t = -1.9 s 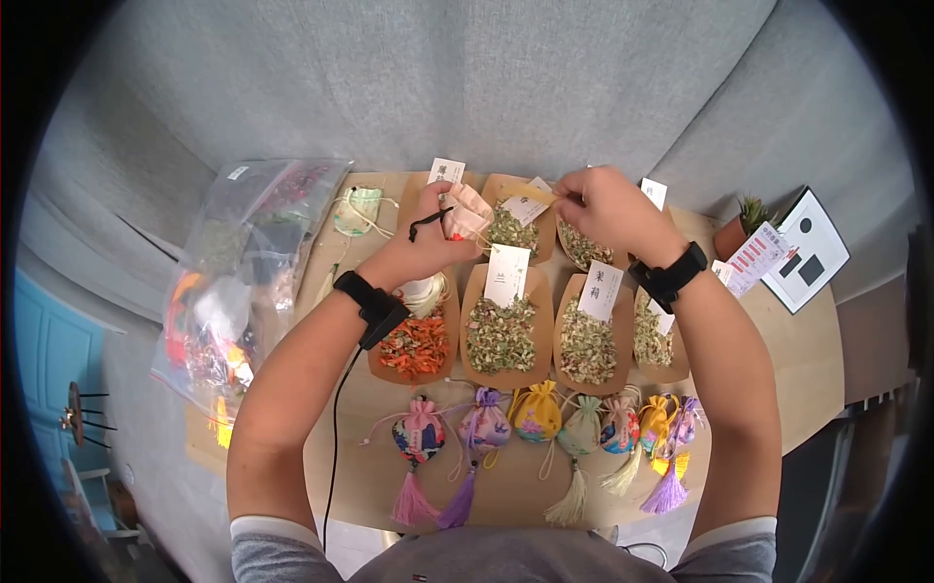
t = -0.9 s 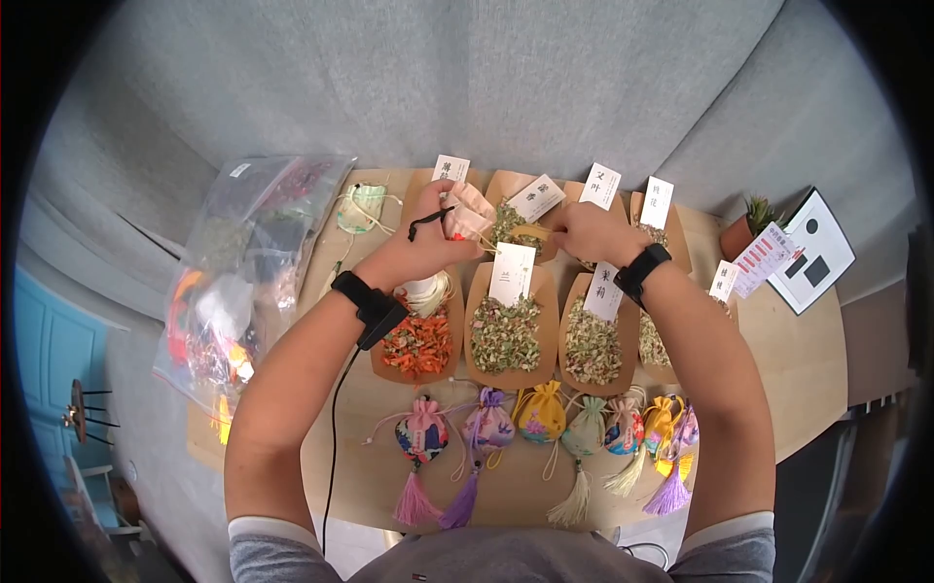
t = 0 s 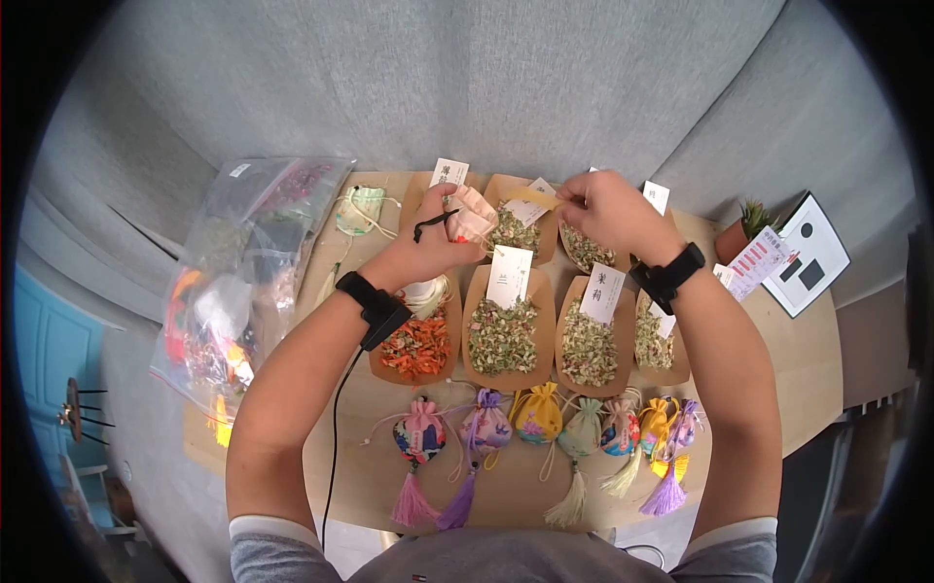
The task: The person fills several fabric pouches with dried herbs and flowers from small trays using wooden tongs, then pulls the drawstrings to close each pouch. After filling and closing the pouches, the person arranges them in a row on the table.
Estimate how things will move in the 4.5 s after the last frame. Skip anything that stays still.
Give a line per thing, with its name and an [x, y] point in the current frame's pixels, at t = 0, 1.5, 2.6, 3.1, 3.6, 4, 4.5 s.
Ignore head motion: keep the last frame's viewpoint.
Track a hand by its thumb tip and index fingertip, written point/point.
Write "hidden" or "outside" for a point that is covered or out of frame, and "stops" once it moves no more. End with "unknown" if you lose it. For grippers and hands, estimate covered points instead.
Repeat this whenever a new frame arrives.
wooden tongs: [541, 198] [534, 195] [524, 245] [523, 198] [534, 244] [530, 250] [520, 202]
right hand: [564, 214]/[564, 206] [555, 212]/[558, 208] [544, 249]/[547, 246] [551, 210]/[550, 204] [554, 251]/[561, 250] [550, 256]/[554, 252] [544, 217]/[547, 214]

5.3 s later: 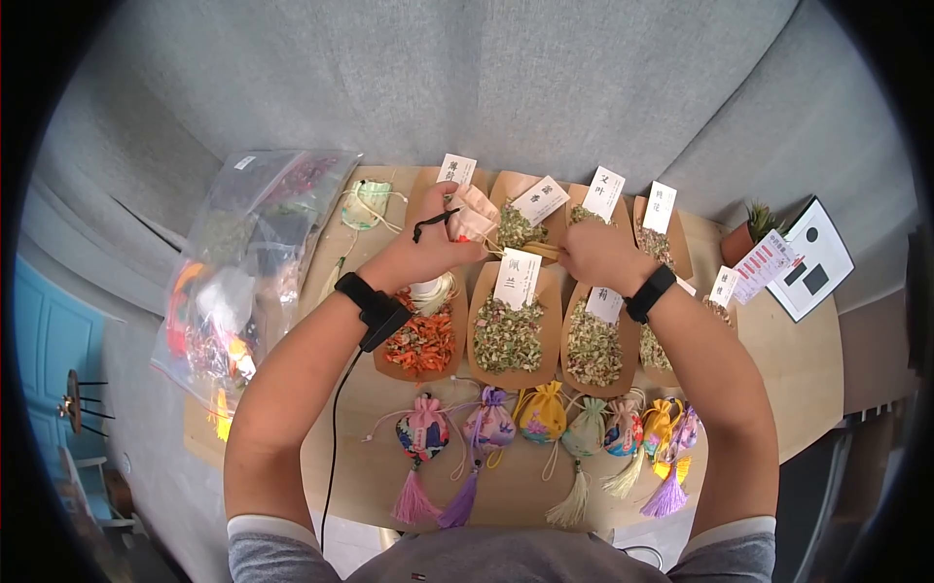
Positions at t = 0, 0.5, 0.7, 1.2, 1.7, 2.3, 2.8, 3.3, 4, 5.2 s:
peach floral drawstring pouch: [471, 214] [473, 213] [476, 212] [477, 213] [475, 213] [473, 212] [416, 299] [458, 463] [502, 523] [733, 464]
wooden tongs: [544, 251] [555, 200] [527, 188] [554, 244] [542, 244] [552, 203] [464, 272] [524, 393] [648, 482] [779, 432]
left hand: [483, 251]/[457, 187] [486, 248]/[458, 185] [488, 248]/[460, 185] [488, 249]/[464, 185] [482, 247]/[463, 186] [486, 249]/[458, 184] [475, 319]/[372, 213] [407, 472]/[405, 431] [379, 466]/[398, 512] [554, 459]/[565, 439]
right hand: [566, 257]/[574, 256] [577, 216]/[581, 214] [557, 207]/[565, 205] [579, 253]/[588, 247] [557, 252]/[566, 252] [572, 222]/[574, 215] [472, 367]/[489, 277] [504, 451]/[507, 430] [660, 456]/[646, 492] [746, 451]/[763, 438]

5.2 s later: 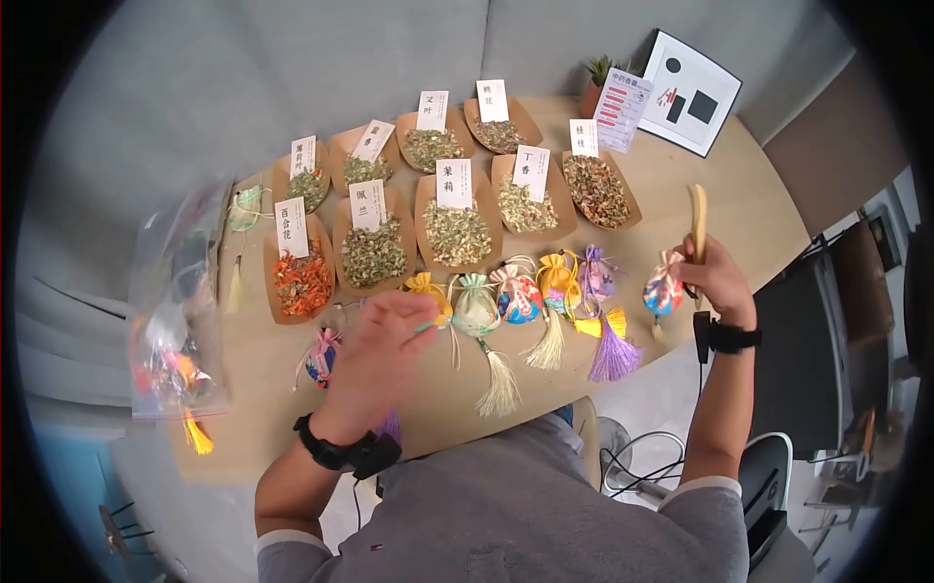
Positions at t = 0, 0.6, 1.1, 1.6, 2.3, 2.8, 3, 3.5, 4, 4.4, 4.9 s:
peach floral drawstring pouch: [663, 290] [628, 275] [628, 275] hidden hidden hidden hidden hidden hidden hidden hidden
light green drawstring pouch: [245, 208] [245, 208] [254, 207] [219, 193] [231, 224] [216, 213] [220, 209] [247, 197] [258, 189] stops
wooden tongs: [699, 238] [675, 207] [659, 196] [316, 114] [222, 174] [302, 171] [312, 172] [308, 186] [279, 163] [315, 185] [303, 180]
left hand: [398, 319]/[412, 302] [221, 213]/[208, 203] [238, 198]/[239, 192] [206, 204]/[203, 198] [250, 234]/[217, 192] [232, 226]/[214, 197] [233, 223]/[218, 194] [250, 218]/[245, 190] [264, 211]/[260, 183] stops
right hand: [670, 270]/[684, 252] [653, 233]/[660, 224] [644, 211]/[642, 202] [305, 162]/[319, 151] [227, 199]/[235, 200] [325, 170]/[324, 167] [336, 170]/[338, 168] [329, 177]/[330, 177] [295, 160]/[302, 159] [329, 180]/[343, 178] [322, 174]/[326, 173]

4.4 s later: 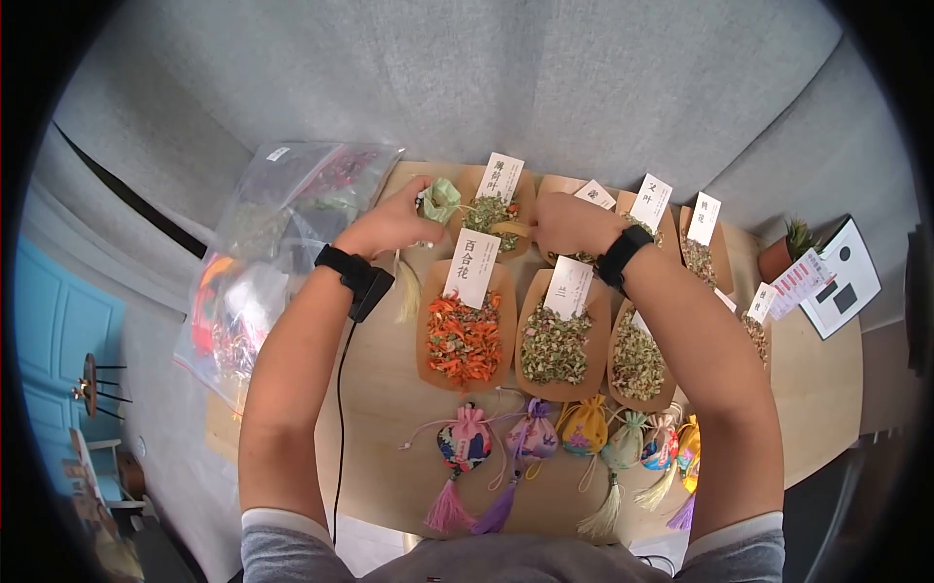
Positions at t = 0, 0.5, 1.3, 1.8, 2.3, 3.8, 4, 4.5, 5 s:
wooden tongs: [515, 229] [506, 219] [500, 219] [506, 197] [515, 194] [514, 241] [511, 238] [483, 199] [523, 207]
right hand: [536, 234]/[548, 237] [534, 226]/[536, 225] [526, 225]/[530, 225] [534, 208]/[534, 206] [534, 202]/[543, 200] [544, 245]/[546, 247] [536, 242]/[542, 241] [511, 206]/[512, 204] [550, 215]/[553, 214]

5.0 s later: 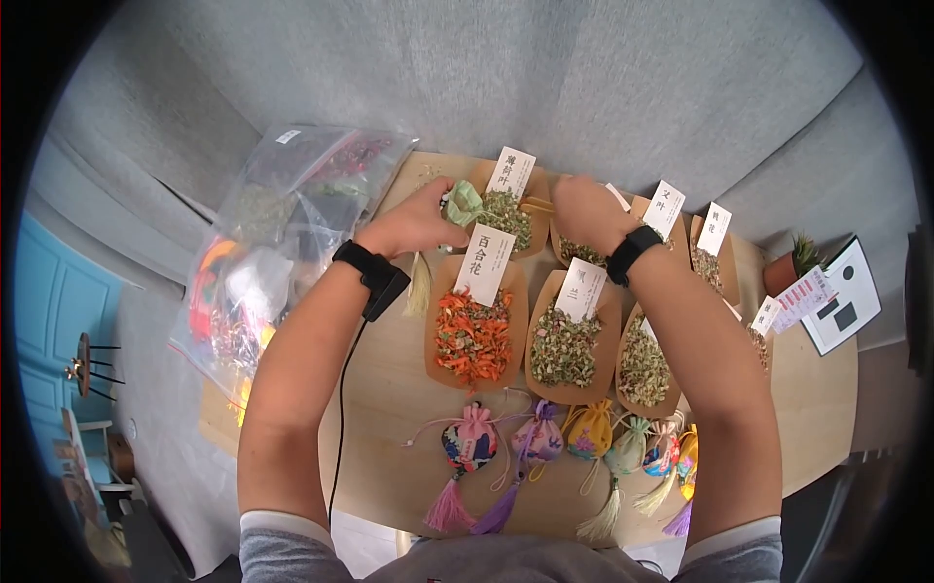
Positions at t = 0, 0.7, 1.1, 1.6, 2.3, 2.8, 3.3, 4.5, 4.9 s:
wooden tongs: [539, 206] [534, 244] [529, 231] [517, 229] [507, 190] [508, 215] [518, 210] [521, 229] [501, 192]
right hand: [566, 215]/[568, 215] [567, 255]/[560, 247] [560, 238]/[563, 232] [538, 237]/[550, 238] [536, 198]/[536, 193] [531, 215]/[537, 215] [544, 218]/[546, 215] [555, 235]/[556, 234] [531, 196]/[535, 197]

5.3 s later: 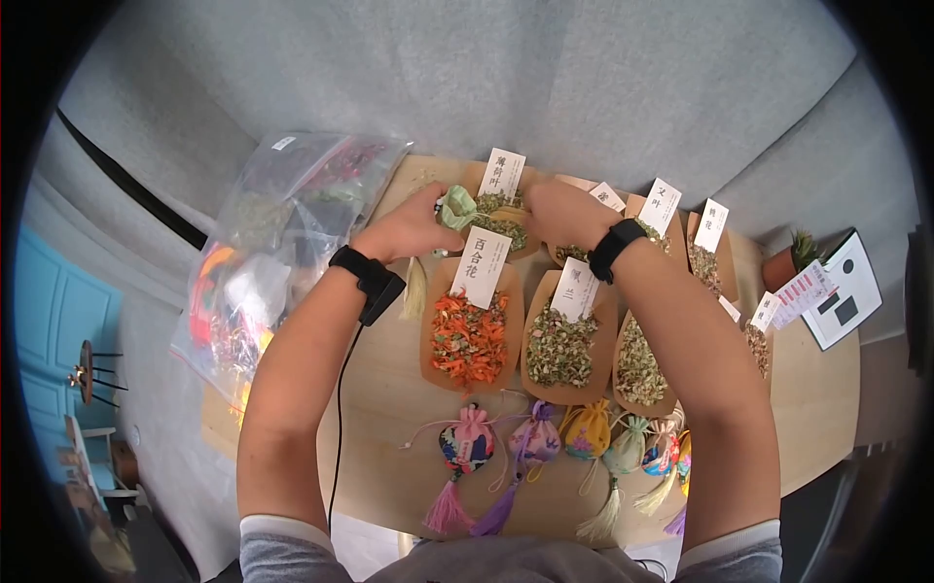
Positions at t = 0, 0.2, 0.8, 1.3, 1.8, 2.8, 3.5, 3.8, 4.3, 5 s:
wooden tongs: [511, 216] [508, 231] [500, 189] [527, 236] [519, 229] [509, 191] [506, 228] [506, 190] [529, 240] [503, 229]
right hand: [532, 218]/[542, 219] [537, 236]/[543, 240] [525, 195]/[530, 194] [554, 236]/[557, 234] [539, 239]/[557, 242] [525, 206]/[532, 205] [533, 228]/[537, 228] [527, 200]/[531, 199] [555, 236]/[560, 236] [527, 233]/[537, 239]

